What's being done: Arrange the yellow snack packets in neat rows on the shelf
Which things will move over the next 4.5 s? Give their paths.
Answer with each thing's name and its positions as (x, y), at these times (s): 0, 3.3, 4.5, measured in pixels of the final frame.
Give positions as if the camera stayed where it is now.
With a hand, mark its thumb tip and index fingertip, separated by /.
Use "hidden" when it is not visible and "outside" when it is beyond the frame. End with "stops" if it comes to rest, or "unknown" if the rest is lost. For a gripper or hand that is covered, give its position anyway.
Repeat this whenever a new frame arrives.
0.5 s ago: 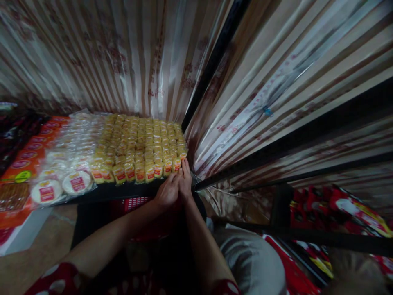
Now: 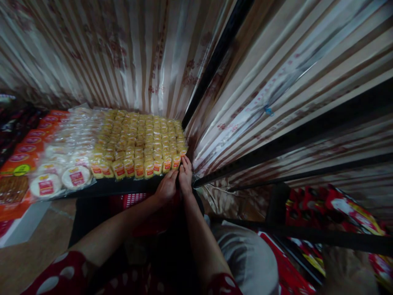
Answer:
right hand: (183, 166)/(181, 157) (158, 206)/(157, 201) (171, 191)/(172, 180)

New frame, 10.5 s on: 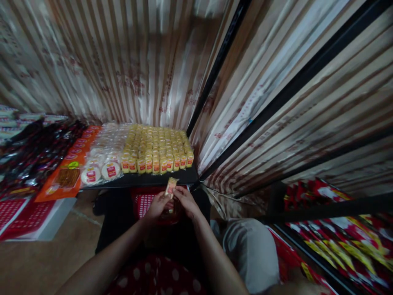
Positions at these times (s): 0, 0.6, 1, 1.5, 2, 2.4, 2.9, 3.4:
yellow snack packet with red label: (171, 188) (172, 183) (185, 172) (194, 164) (193, 160) stops
left hand: (173, 194)/(172, 196) (174, 182)/(173, 182) (182, 173)/(182, 170) (191, 168)/(190, 163) (190, 165)/(190, 159) (188, 172)/(192, 169) (190, 176)/(195, 171) (190, 177)/(193, 171)
right hand: (172, 188)/(172, 191) (176, 183)/(171, 181) (187, 180)/(189, 173) (190, 176)/(192, 169) (189, 172)/(192, 165) (192, 172)/(191, 165) (198, 164)/(197, 161) (199, 159)/(194, 155)

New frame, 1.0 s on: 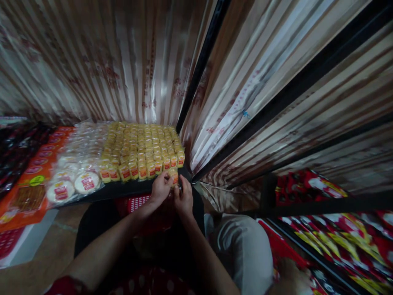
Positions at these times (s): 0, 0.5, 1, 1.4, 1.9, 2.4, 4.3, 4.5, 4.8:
yellow snack packet with red label: (174, 176) (184, 165) (183, 160) (182, 161) (182, 161) (180, 160) stops
left hand: (172, 178)/(171, 174) (181, 169)/(180, 163) (180, 166)/(180, 159) (178, 174)/(182, 170) (181, 178)/(185, 172) (181, 179)/(183, 171) (178, 180)/(182, 171) stops
right hand: (176, 186)/(179, 176) (181, 179)/(183, 170) (180, 175)/(182, 166) (183, 174)/(182, 165) (188, 165)/(187, 161) (189, 158)/(184, 154) unknown

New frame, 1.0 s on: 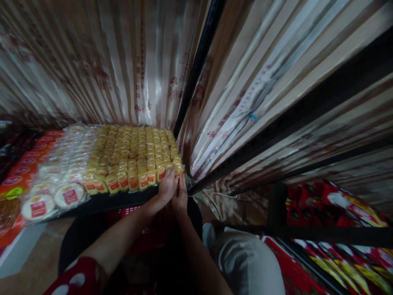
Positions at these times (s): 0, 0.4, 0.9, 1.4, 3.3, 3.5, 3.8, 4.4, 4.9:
left hand: (176, 176)/(177, 168) (173, 185)/(179, 180) (177, 190)/(182, 182) (176, 191)/(180, 181) (173, 191)/(179, 180) (174, 191)/(180, 180) (173, 192)/(180, 180) (179, 192)/(186, 180) (181, 194)/(185, 180)
right hand: (175, 186)/(179, 175) (179, 185)/(178, 175) (185, 175)/(185, 169) (186, 168)/(182, 161) unknown

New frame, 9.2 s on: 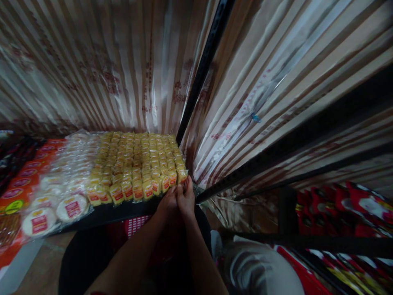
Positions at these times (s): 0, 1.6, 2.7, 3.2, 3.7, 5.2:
right hand: (180, 185)/(188, 176) (192, 170)/(179, 165) (186, 155)/(180, 159) unknown

